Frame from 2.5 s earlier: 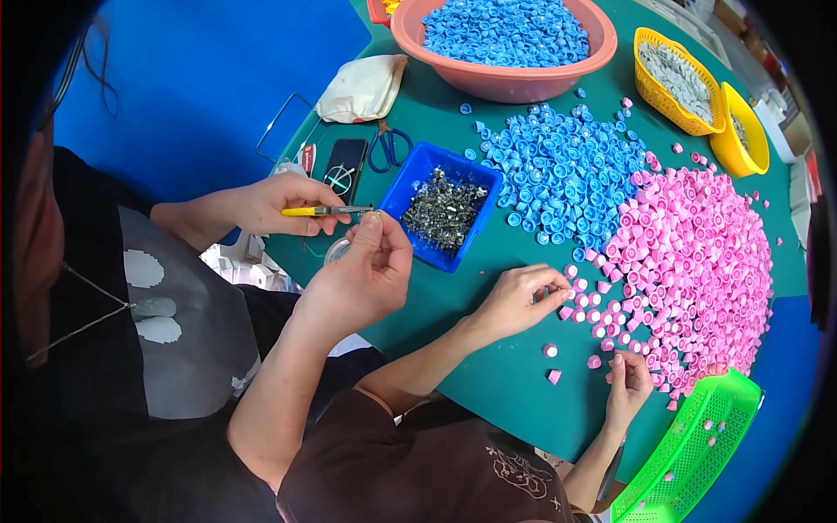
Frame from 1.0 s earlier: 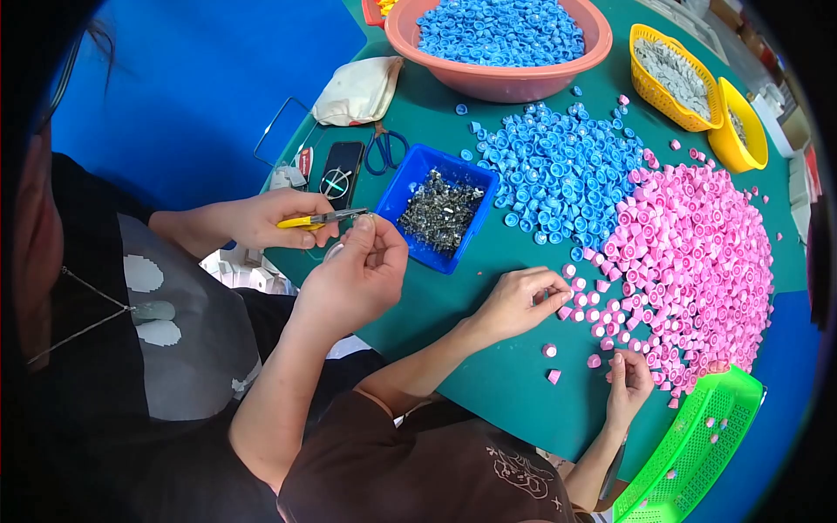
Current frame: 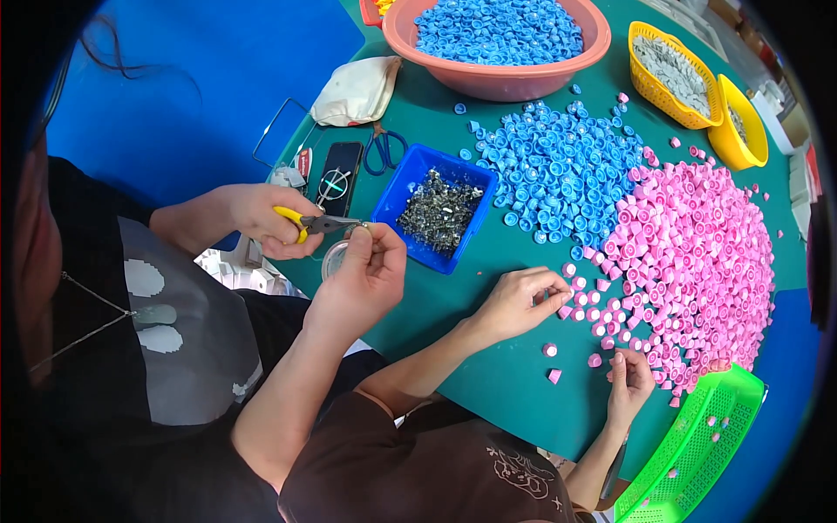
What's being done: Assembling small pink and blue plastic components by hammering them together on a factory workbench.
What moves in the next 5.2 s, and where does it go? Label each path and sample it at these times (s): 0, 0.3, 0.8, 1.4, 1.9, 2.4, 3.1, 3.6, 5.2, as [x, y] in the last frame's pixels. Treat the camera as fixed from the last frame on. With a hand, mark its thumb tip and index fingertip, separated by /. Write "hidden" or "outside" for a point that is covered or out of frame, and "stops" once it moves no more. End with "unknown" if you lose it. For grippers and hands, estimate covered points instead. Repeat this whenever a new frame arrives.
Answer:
mallet with black handle: hidden hidden hidden [653, 434] [653, 434] [653, 434] [653, 434] [653, 434] [634, 419]
blue plastic cap: hidden hidden hidden hidden [562, 244] [563, 257] [611, 373] [617, 377] [567, 356]
pink plastic cup: [564, 311] [564, 311] [564, 311] [564, 311] [564, 311] [564, 311] [564, 311] [580, 353] [715, 418]
left hand: [566, 298]/[564, 292] [567, 300]/[565, 291] [568, 302]/[566, 295] [549, 272]/[550, 264] [562, 254]/[563, 241] [563, 255]/[558, 250] [556, 332]/[560, 321] [564, 360]/[573, 338] [563, 365]/[574, 352]

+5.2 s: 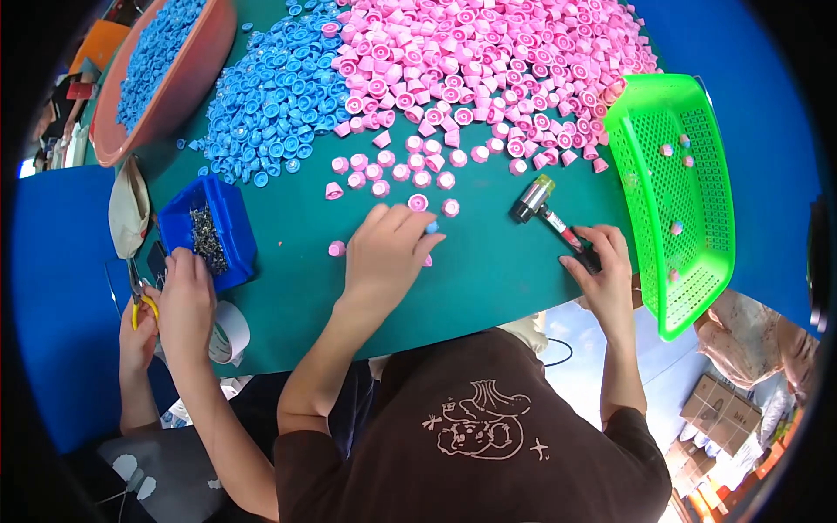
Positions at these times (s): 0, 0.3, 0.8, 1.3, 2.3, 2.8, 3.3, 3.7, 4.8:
mallet with black handle: [560, 226] [577, 225] [554, 221] [467, 234] [678, 252] [564, 190] [543, 198] [547, 199] [535, 209]
blue plastic cap: [432, 228] [425, 234] [420, 201] hidden hidden hidden hidden hidden hidden
blue plastic cap: hidden hidden hidden hidden [287, 168] [302, 169] [337, 194] [310, 178] [434, 206]
left hand: [439, 239]/[433, 219] [426, 245]/[419, 226] [423, 214]/[412, 198] [384, 218]/[367, 192] [538, 136]/[534, 107] [315, 178]/[301, 165] [347, 204]/[339, 187] [324, 187]/[311, 171] [427, 221]/[417, 202]
right hand: [569, 255]/[581, 231] [587, 253]/[593, 242] [558, 257]/[553, 238] [517, 259]/[496, 223] [634, 272]/[628, 232] [553, 226]/[550, 203] [536, 239]/[536, 212] stops

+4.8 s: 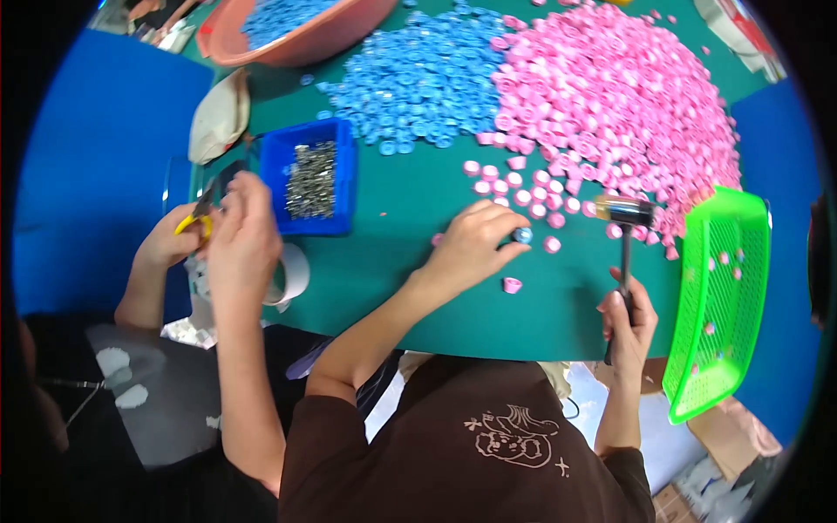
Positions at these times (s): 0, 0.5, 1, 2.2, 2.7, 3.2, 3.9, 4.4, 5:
mallet with black handle: [625, 268] [575, 273] [589, 289] [639, 268] [629, 259] [635, 226] [626, 243] [623, 254] [603, 262]
blue plastic cap: [522, 235] [512, 232] [736, 295] stops
blue plastic cap: hidden hidden hidden hidden [420, 128] [557, 169] [582, 170] [509, 226] [510, 229]
left hand: [521, 247]/[521, 227] [518, 247]/[520, 220] [504, 244]/[510, 209] [437, 134]/[431, 126] [421, 137]/[423, 124] [553, 160]/[554, 150] [579, 181]/[585, 160] [512, 234]/[519, 215] [512, 238]/[520, 209]
right hand: [610, 294]/[613, 270] [583, 301]/[586, 268] [587, 312]/[594, 273] [621, 295]/[618, 274] [614, 286]/[616, 266] [622, 261]/[629, 240] [616, 279]/[623, 258] [609, 291]/[617, 267] [593, 301]/[600, 275]

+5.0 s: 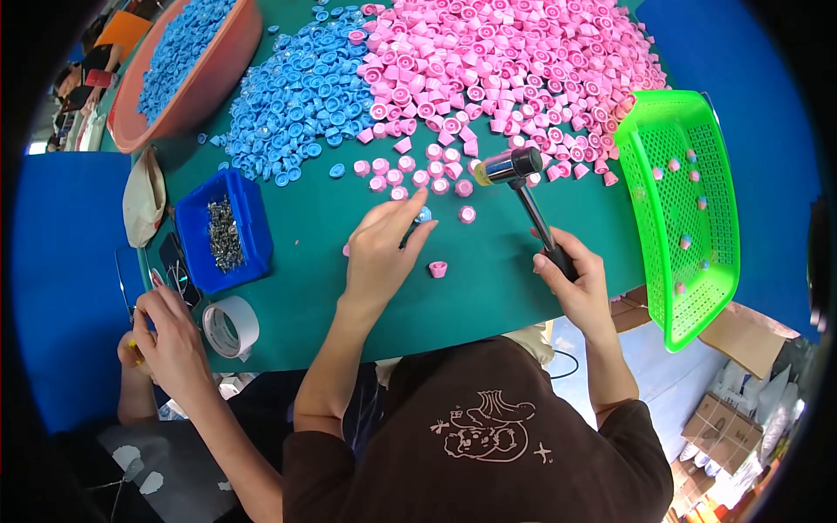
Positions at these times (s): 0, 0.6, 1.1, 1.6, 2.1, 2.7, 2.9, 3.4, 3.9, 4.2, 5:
mallet with black handle: [534, 214] [503, 231] [502, 232] [499, 234] [484, 241] [559, 206] [568, 216] [696, 273] [647, 210] [609, 190] [548, 225]
pink plastic cup: hidden hidden hidden hidden hidden [424, 195] [428, 193] [661, 146] hidden hidden hidden
left hand: [429, 223]/[424, 191] [430, 225]/[423, 197] [431, 224]/[426, 198] [427, 225]/[426, 191] [421, 232]/[397, 176] [429, 218]/[419, 188] [434, 208]/[425, 181] [645, 168]/[648, 131] [353, 170]/[347, 158] [330, 170]/[321, 163] [401, 140]/[390, 129]
right hand: [536, 258]/[536, 229] [518, 271]/[518, 240] [517, 271]/[517, 239] [515, 271]/[515, 239] [509, 271]/[499, 230] [554, 239]/[549, 213] [560, 250]/[555, 227] [664, 290]/[671, 236] [625, 241]/[619, 210] [589, 232]/[585, 202] [575, 262]/[579, 233]

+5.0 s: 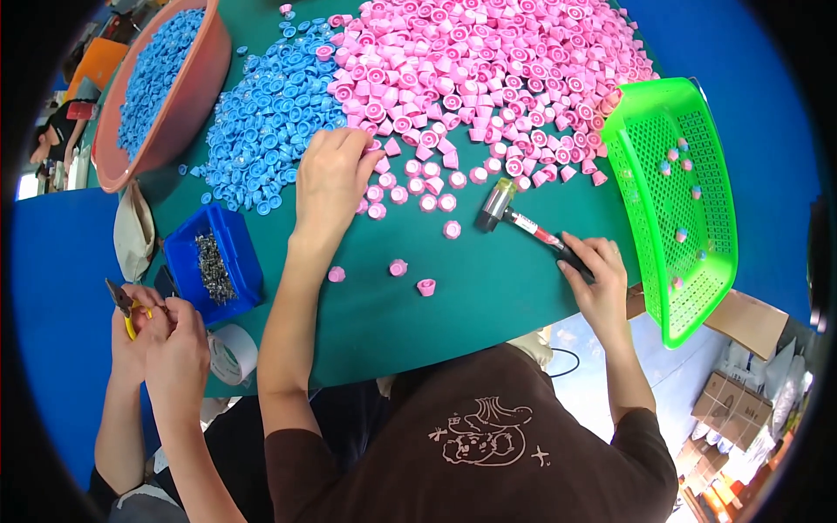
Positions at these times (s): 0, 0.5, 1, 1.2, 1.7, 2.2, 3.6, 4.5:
pink plastic cup: [336, 275] hidden hidden hidden hidden hidden [335, 278] [345, 250]
pink plastic cup: [451, 229] [448, 230] [443, 245] [450, 250] [463, 263] stops
pink plastic cup: [373, 146] [395, 234] [405, 245] stops
pink plastic cup: [377, 211] [377, 211] [378, 209] [373, 214] [374, 229] [372, 236] stops
pink plastic cup: [446, 201] [446, 201] [446, 201] [446, 201] [444, 196] [433, 242] stops
pink plastic cup: [428, 201] [428, 201] [428, 201] [428, 201] [428, 201] [428, 201] [428, 202] [408, 212]
left hand: [378, 157]/[366, 147] [399, 245]/[391, 230] [379, 219]/[375, 208] [377, 223]/[371, 217] [376, 237]/[372, 224] [391, 260]/[384, 250] [346, 280]/[332, 273] [341, 251]/[329, 242]
right hand: [566, 266]/[569, 237] [458, 240]/[452, 221] [453, 250]/[443, 234] [461, 263]/[452, 244] [440, 198]/[443, 187] [438, 244]/[436, 235] [424, 212]/[424, 193] [445, 223]/[445, 212]

